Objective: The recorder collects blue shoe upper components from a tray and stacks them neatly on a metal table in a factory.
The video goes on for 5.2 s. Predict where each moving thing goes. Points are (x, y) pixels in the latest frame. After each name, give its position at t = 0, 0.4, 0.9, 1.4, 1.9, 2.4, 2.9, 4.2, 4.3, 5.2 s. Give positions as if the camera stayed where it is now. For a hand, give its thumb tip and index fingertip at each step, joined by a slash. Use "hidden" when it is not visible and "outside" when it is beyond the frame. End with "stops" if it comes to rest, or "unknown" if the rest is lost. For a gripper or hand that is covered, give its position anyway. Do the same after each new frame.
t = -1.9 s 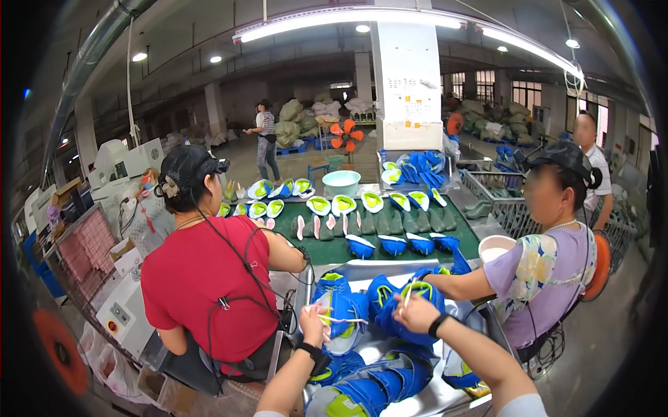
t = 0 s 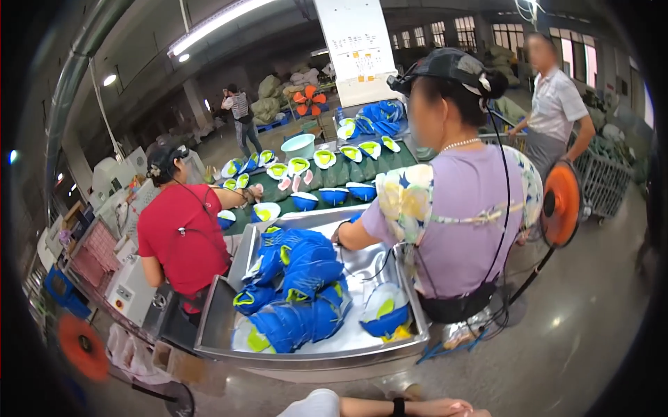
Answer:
pale pink string: hidden hidden (567, 327) (599, 313) (615, 280) (619, 245) (608, 204) (581, 153) (580, 152) (537, 132)
left hand: (464, 405)/(473, 404) (496, 380)/(492, 382) (569, 330)/(565, 342) (605, 314)/(599, 319) (623, 294)/(620, 298) (618, 252)/(617, 254) (609, 202)/(611, 203) (579, 148)/(581, 152) (579, 148)/(580, 152) (536, 127)/(538, 128)
right hand: outside (526, 369)/(520, 386) (577, 344)/(566, 346) (595, 338)/(592, 338) (617, 288)/(613, 293) (625, 242)/(623, 244) (611, 205)/(613, 209) (590, 139)/(588, 140) (589, 139)/(588, 140) (545, 134)/(543, 136)

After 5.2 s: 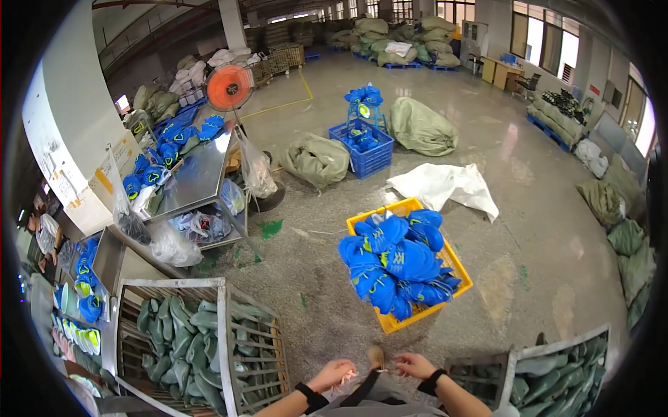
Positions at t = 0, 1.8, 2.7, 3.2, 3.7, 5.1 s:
pale pink string: (349, 375) hidden (191, 203) (206, 195) hidden (207, 191)
large stack of blue shoe uppers: (402, 259) hidden (163, 173) (168, 192) (175, 203) (178, 185)
left hand: (351, 365)/(354, 371) (246, 207)/(248, 206) (182, 193)/(180, 198) (193, 200)/(196, 196) (213, 204)/(206, 207) (207, 176)/(208, 182)

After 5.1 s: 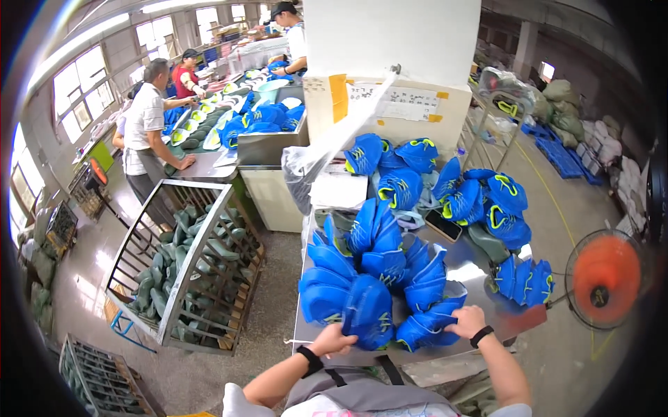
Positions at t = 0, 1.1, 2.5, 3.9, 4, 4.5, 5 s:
pale pink string: (311, 345) (327, 222) (340, 244) hidden hidden hidden (353, 218)
large stack of blue shoe uppers: (342, 276) (335, 261) (336, 262) (331, 274) (333, 272) (342, 261) (342, 261)
small stack of blue shoe uppers: (428, 294) (427, 280) (417, 257) (415, 265) (416, 265) stops
left hand: (355, 340)/(351, 339) (356, 231)/(356, 231) (377, 249)/(370, 249) (382, 249)/(377, 249) (382, 246)/(376, 247) (359, 205)/(355, 207) (353, 185)/(354, 189)
right hand: (449, 329)/(454, 321) (449, 241)/(448, 235) (397, 247)/(395, 245) (394, 246)/(395, 248) (394, 246)/(395, 249) (387, 247)/(392, 247) (406, 223)/(407, 227)

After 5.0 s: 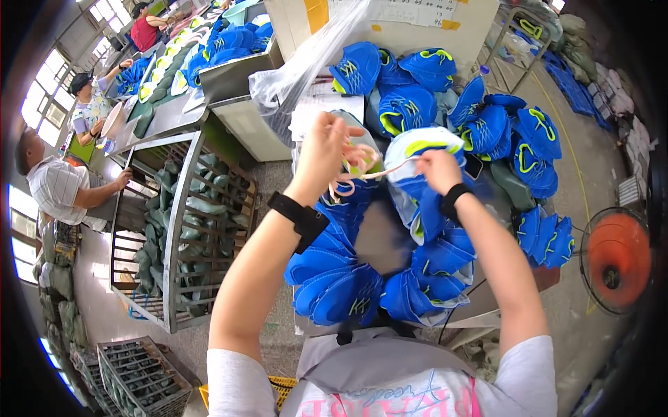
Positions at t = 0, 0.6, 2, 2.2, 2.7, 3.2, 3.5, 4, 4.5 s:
pale pink string: (350, 172) (399, 160) (459, 201) (465, 235) (338, 329) (305, 300) (289, 284) (288, 275) (288, 282)
large stack of blue shoe uppers: (326, 255) (326, 255) (326, 255) (326, 255) (322, 277) (318, 258) (300, 250) (305, 220) (300, 219)
small stack of blue shoe uppers: (436, 250) (436, 250) (451, 232) (451, 249) stops
pale pink bundle cord: (388, 170) (463, 132) (522, 191) (509, 235) (337, 266) (343, 232) (326, 228) (330, 211) (327, 230)
left hand: (345, 123)/(348, 128) (412, 125)/(415, 131) (455, 195)/(464, 165) (467, 213)/(483, 199) (347, 319)/(313, 288) (326, 287)/(294, 254) (301, 270)/(281, 231) stops
right hand: (420, 163)/(422, 167) (481, 136)/(477, 145) (587, 243)/(586, 240) (528, 254)/(528, 249) (382, 311)/(389, 289) (386, 296)/(388, 270) (373, 324)/(380, 315) (355, 323)/(354, 299) (319, 197)/(353, 184)

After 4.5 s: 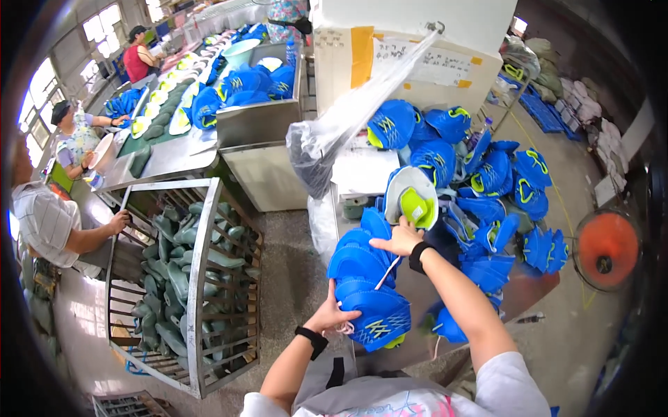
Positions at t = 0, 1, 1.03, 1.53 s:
large stack of blue shoe uppers: (374, 266) (127, 215) (135, 212) (185, 79)
pale pink bundle cord: (387, 273) (161, 268) (163, 262) (192, 112)
left hand: (360, 312)/(330, 279) (171, 294)/(143, 256) (170, 290)/(142, 255) (191, 147)/(173, 137)
right hand: (374, 244)/(395, 229) (131, 235)/(150, 200) (131, 234)/(149, 201) (171, 87)/(186, 71)

